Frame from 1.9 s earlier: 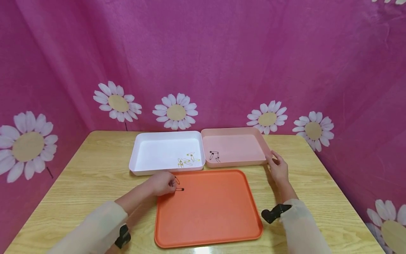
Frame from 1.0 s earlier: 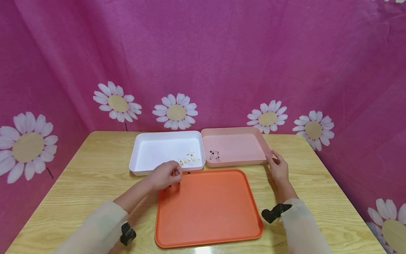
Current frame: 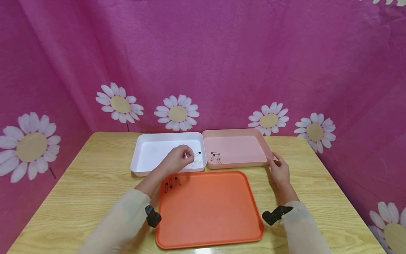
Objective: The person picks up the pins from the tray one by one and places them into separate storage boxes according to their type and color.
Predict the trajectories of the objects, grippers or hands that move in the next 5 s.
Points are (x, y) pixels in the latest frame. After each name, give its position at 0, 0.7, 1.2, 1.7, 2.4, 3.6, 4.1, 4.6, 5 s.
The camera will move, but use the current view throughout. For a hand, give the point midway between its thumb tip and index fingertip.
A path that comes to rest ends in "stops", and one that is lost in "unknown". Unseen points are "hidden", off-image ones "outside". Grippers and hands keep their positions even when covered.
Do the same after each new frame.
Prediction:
black safety pin: (197, 155) (206, 145) (210, 144) (214, 146) (225, 160) stops
left hand: (196, 156) (204, 148) (207, 147) (211, 148) (214, 149) (202, 160) (192, 167) (178, 176) (172, 182)

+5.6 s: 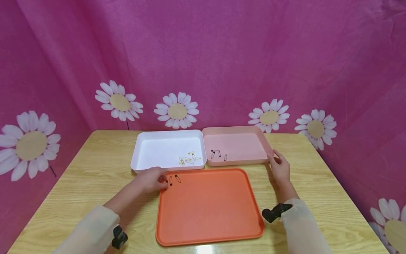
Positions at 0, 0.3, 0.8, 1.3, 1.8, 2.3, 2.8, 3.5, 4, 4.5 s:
black safety pin: (166, 184) (167, 185) (172, 184) (173, 184) (179, 175) (187, 167) (196, 159) (207, 154) (211, 151) (213, 148)
left hand: (171, 182) (172, 183) (171, 184) (170, 185) (178, 175) (188, 167) (195, 160) (206, 155) (210, 151) (213, 149)

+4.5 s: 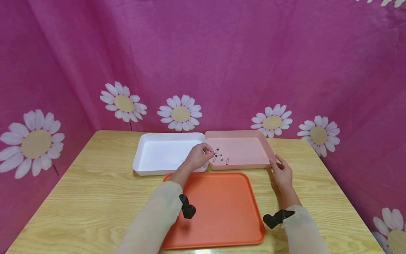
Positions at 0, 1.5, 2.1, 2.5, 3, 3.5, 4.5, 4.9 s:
black safety pin: (216, 151) (214, 159) (212, 162) stops
left hand: (215, 152) (218, 152) (213, 154) (210, 155) (206, 156) (200, 161) (182, 176) (178, 180)

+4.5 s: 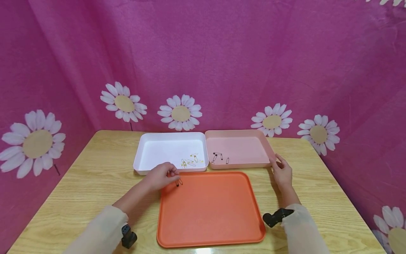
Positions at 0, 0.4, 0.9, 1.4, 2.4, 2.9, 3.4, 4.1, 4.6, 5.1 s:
black safety pin: (177, 183) (177, 183) (176, 182) (178, 179) (180, 175) (186, 170) (193, 166) (202, 160) (209, 157) (212, 152)
left hand: (183, 175) (178, 179) (180, 182) (175, 181) (179, 177) (185, 171) (191, 167) (200, 162) (206, 158) (210, 154)

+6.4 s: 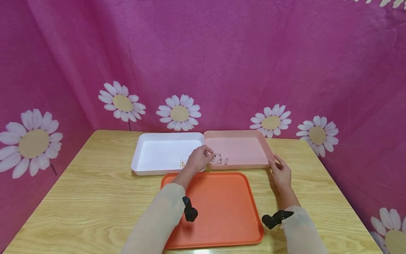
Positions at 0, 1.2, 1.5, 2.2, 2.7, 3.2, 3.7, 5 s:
black safety pin: (183, 186) (183, 186) (183, 186) (183, 186) (183, 186) (183, 186) (183, 186) (193, 190)
left hand: (216, 153) (206, 154) (203, 157) (199, 162) (194, 167) (188, 179) (185, 187) (182, 187)

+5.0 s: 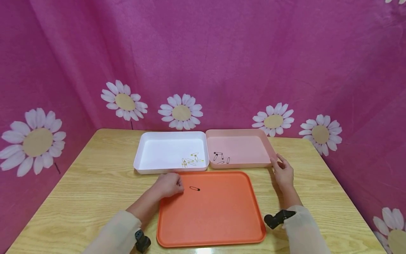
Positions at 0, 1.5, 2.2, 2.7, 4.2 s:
black safety pin: (195, 188) (197, 184) (205, 165) (209, 157) (220, 160)
left hand: (184, 186) (195, 183) (202, 165) (206, 158) (221, 146)

